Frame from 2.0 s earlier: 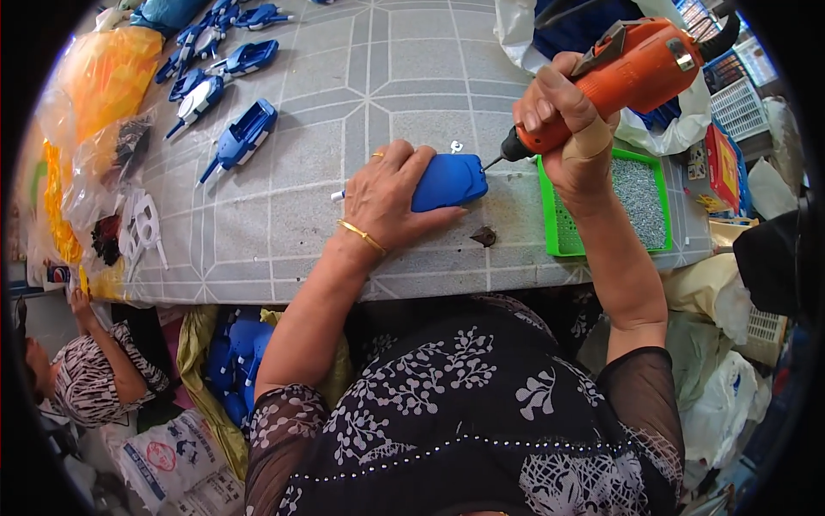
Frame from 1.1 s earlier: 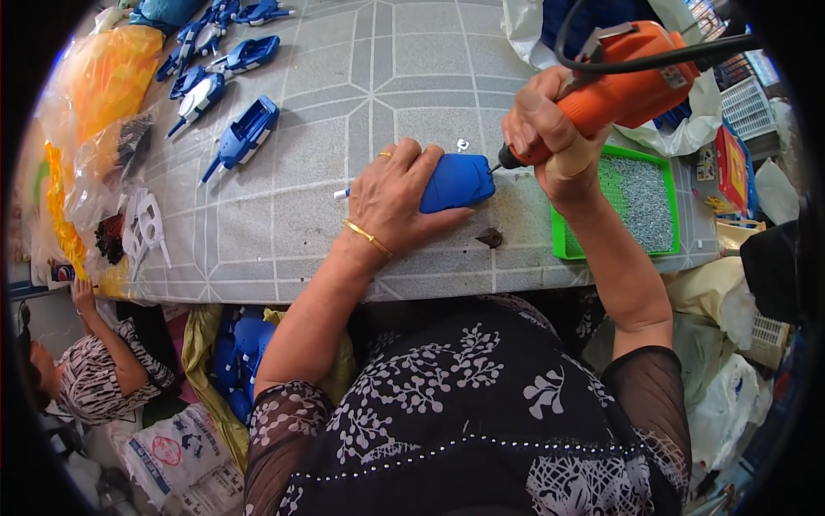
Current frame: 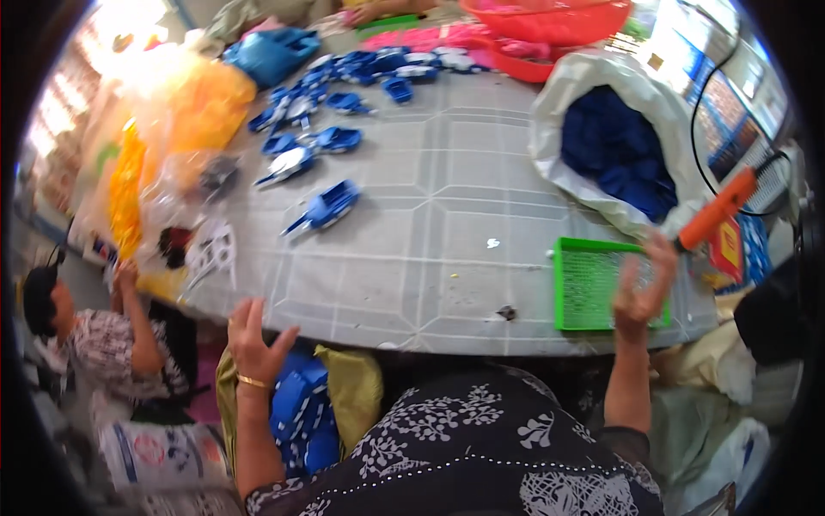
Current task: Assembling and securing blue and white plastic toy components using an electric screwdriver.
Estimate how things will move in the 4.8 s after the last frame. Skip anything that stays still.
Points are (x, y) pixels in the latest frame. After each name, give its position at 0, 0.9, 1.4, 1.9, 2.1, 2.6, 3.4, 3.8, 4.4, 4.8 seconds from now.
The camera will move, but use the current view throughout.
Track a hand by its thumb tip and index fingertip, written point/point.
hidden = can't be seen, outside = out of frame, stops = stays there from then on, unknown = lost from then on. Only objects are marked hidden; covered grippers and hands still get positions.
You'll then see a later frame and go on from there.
orange electric screwdriver: (715, 210) (715, 210) (715, 210) (715, 210) (715, 210) (715, 210) (715, 210) (715, 210) (715, 210) (684, 189)
blue and white toy walkie-talkie: (330, 206) (469, 250) (463, 256) (460, 254) (455, 253) (449, 255) (447, 258) (449, 257) (476, 269) (479, 269)
blue plastic back cover: hidden hidden (485, 218) (500, 223) (494, 241) (479, 250) (478, 256) (478, 257) (494, 271) (494, 273)
left hand: (295, 329)/(262, 300) (488, 270)/(483, 222) (496, 218)/(498, 206) (479, 257)/(470, 205) (466, 282)/(456, 227) (469, 281)/(459, 235) (470, 287)/(463, 239) (469, 286)/(464, 240) (478, 296)/(478, 251) (478, 297)/(480, 251)
right hand: (632, 258)/(643, 242) (591, 167)/(602, 144) (496, 251)/(500, 201) (505, 248)/(505, 210) (506, 264)/(498, 223) (496, 274)/(479, 245) (499, 277)/(477, 251) (498, 279)/(477, 254) (671, 211)/(706, 208) (656, 190)/(663, 178)

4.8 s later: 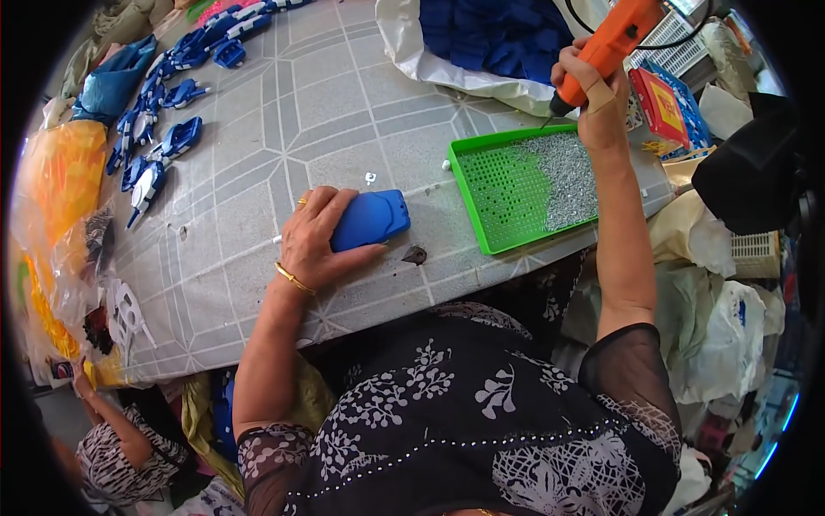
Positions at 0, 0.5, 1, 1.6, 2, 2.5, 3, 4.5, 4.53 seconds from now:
orange electric screwdriver: (608, 46) (565, 91) (561, 97) (575, 90) (487, 70) (445, 80) (440, 96) (611, 40) (611, 40)
blue and white toy walkie-talkie: (357, 221) (358, 221) (357, 219) (359, 221) (356, 221) (351, 221) (354, 222) (257, 385) (263, 389)
left hand: (375, 250)/(356, 195) (375, 250)/(355, 195) (375, 249)/(356, 195) (381, 250)/(356, 195) (383, 245)/(355, 197) (383, 245)/(354, 196) (384, 247)/(356, 198) (294, 386)/(253, 374) (295, 384)/(254, 372)
right hand: (566, 55)/(572, 41) (495, 111)/(505, 104) (494, 114)/(503, 108) (513, 103)/(519, 103) (426, 94)/(439, 87) (395, 115)/(407, 110) (393, 128)/(420, 138) (232, 125)/(212, 109) (225, 124)/(207, 107)

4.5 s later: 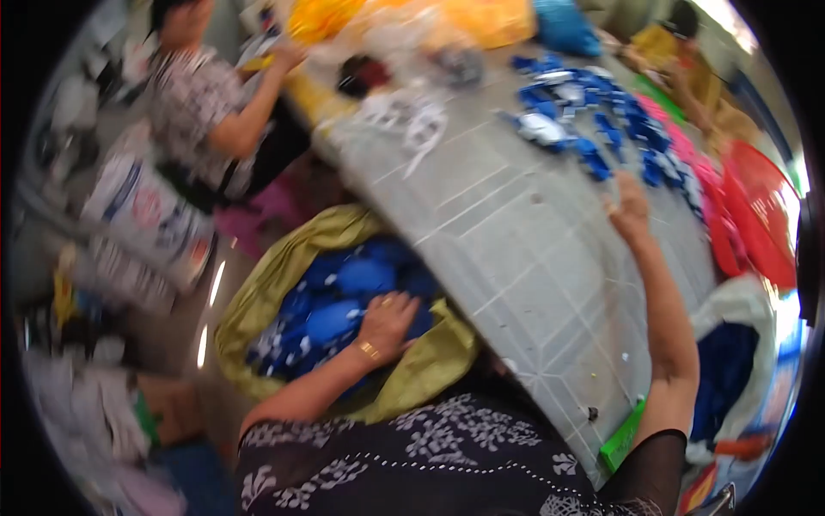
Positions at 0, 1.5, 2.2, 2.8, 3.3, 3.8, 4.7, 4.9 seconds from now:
blue and white toy walkie-talkie: (592, 159) (602, 338) (618, 358) (618, 358) (611, 347) (609, 350) stops
blue plastic back cover: hidden hidden (681, 351) (677, 350) (627, 360) (623, 364) stops
left hand: (416, 341)/(418, 299) (592, 364)/(621, 326) (626, 354)/(643, 326) (663, 355)/(656, 356) (597, 371)/(619, 336) (598, 372)/(616, 342) stops
right hand: (611, 201)/(620, 178) (637, 364)/(648, 349) (679, 358)/(692, 343) (669, 382)/(686, 327) (614, 379)/(632, 348) (613, 386)/(627, 354) stops

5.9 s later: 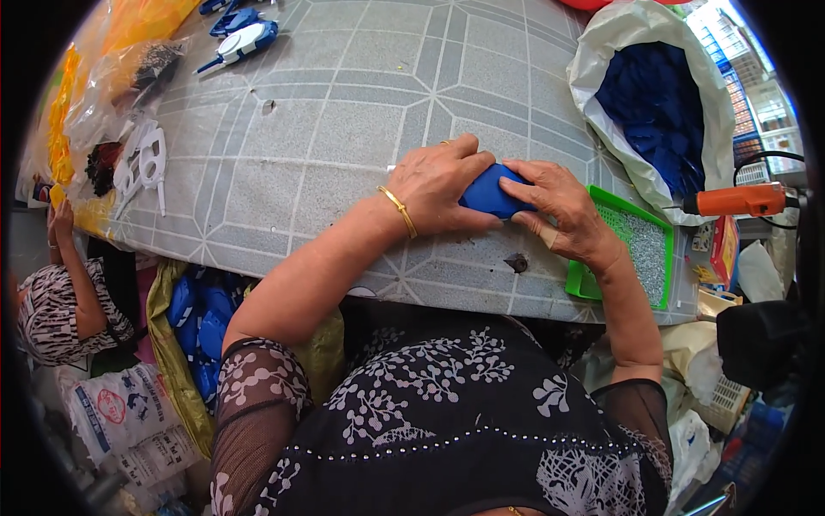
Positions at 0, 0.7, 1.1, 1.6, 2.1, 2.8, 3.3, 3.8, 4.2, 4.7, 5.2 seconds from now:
orange electric screwdriver: (740, 201) (735, 195) (740, 216) (702, 199) (695, 198) (708, 194) (694, 192) (696, 196) (688, 189) (705, 203) (686, 164)
blue and white toy walkie-talkie: (480, 190) (497, 208) (497, 210) (498, 211) (497, 211) (501, 211) (502, 210) (503, 209) (503, 210) (502, 214) (493, 205)
blue plastic back cover: (508, 191) (525, 216) (523, 219) (524, 219) (524, 219) (529, 216) (529, 216) (530, 216) (530, 216) (528, 222) (521, 211)
left hand: (489, 224)/(486, 171) (498, 244)/(506, 185) (492, 244)/(503, 186) (492, 244)/(505, 186) (493, 244)/(504, 184) (500, 243)/(505, 186) unknown
right hand: (521, 220)/(506, 184) (710, 186)/(711, 170) (706, 195)/(719, 181) (648, 179)/(656, 174) (641, 178)/(651, 173) (659, 168)/(660, 164) (641, 170)/(642, 165) (651, 175)/(651, 164) (645, 171)/(646, 160) (666, 178)/(662, 170) (629, 151)/(637, 140)

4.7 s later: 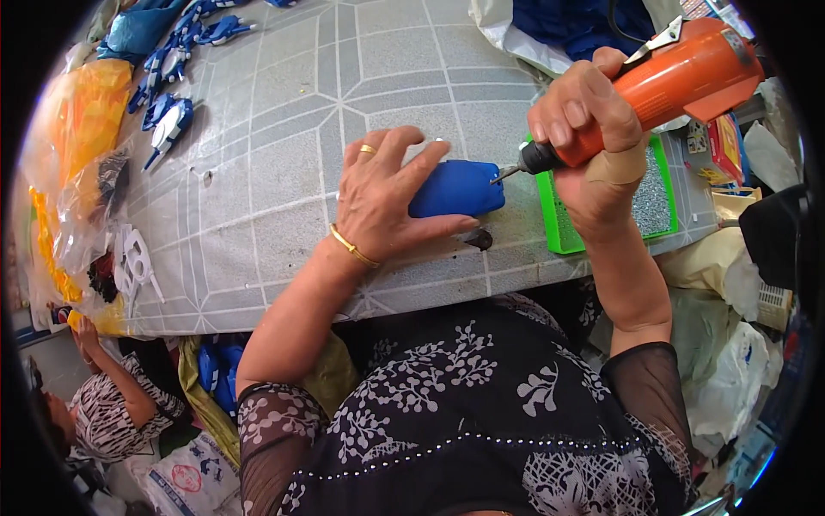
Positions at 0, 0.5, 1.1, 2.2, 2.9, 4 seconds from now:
orange electric screwdriver: (657, 88) (611, 53) (592, 33) (559, 65) (540, 76) hidden
blue and white toy walkie-talkie: (443, 190) (429, 185) (457, 187) (461, 185) (467, 184) (469, 192)
blue plastic back cover: (478, 187) (460, 179) (483, 189) (486, 186) (488, 186) (490, 196)
left hand: (461, 222)/(447, 152) (446, 196)/(441, 184) (472, 182)/(449, 185) (470, 178)/(452, 179) (471, 173)/(455, 178) (474, 178)/(453, 186)
right hand: (595, 76)/(593, 69) (526, 63)/(541, 47) (518, 50)/(523, 36) (511, 58)/(525, 51) (562, 71)/(534, 41) unknown

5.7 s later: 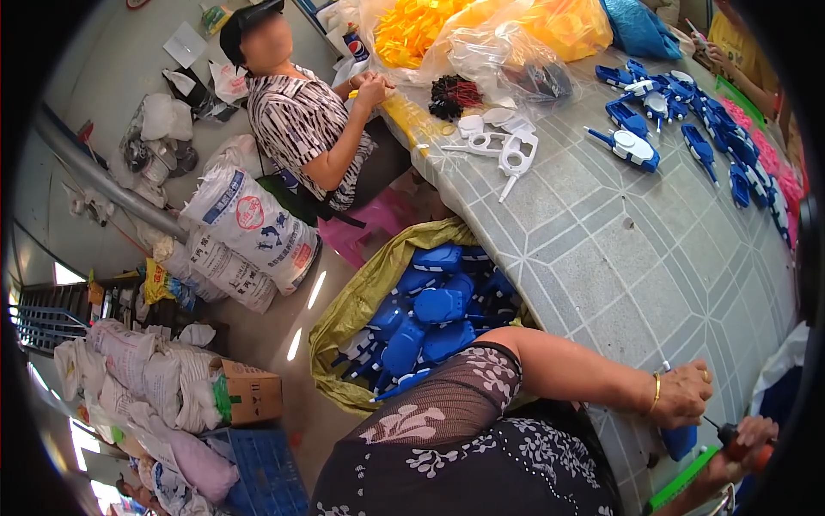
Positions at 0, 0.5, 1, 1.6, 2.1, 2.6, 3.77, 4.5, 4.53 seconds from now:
left hand: (690, 429)/(683, 415) (691, 431)/(683, 416) (693, 422)/(686, 413) (690, 423)/(687, 416) (687, 420)/(685, 415) (672, 451)/(703, 418) (676, 443)/(670, 434) (668, 454)/(696, 426) (667, 454)/(698, 424)

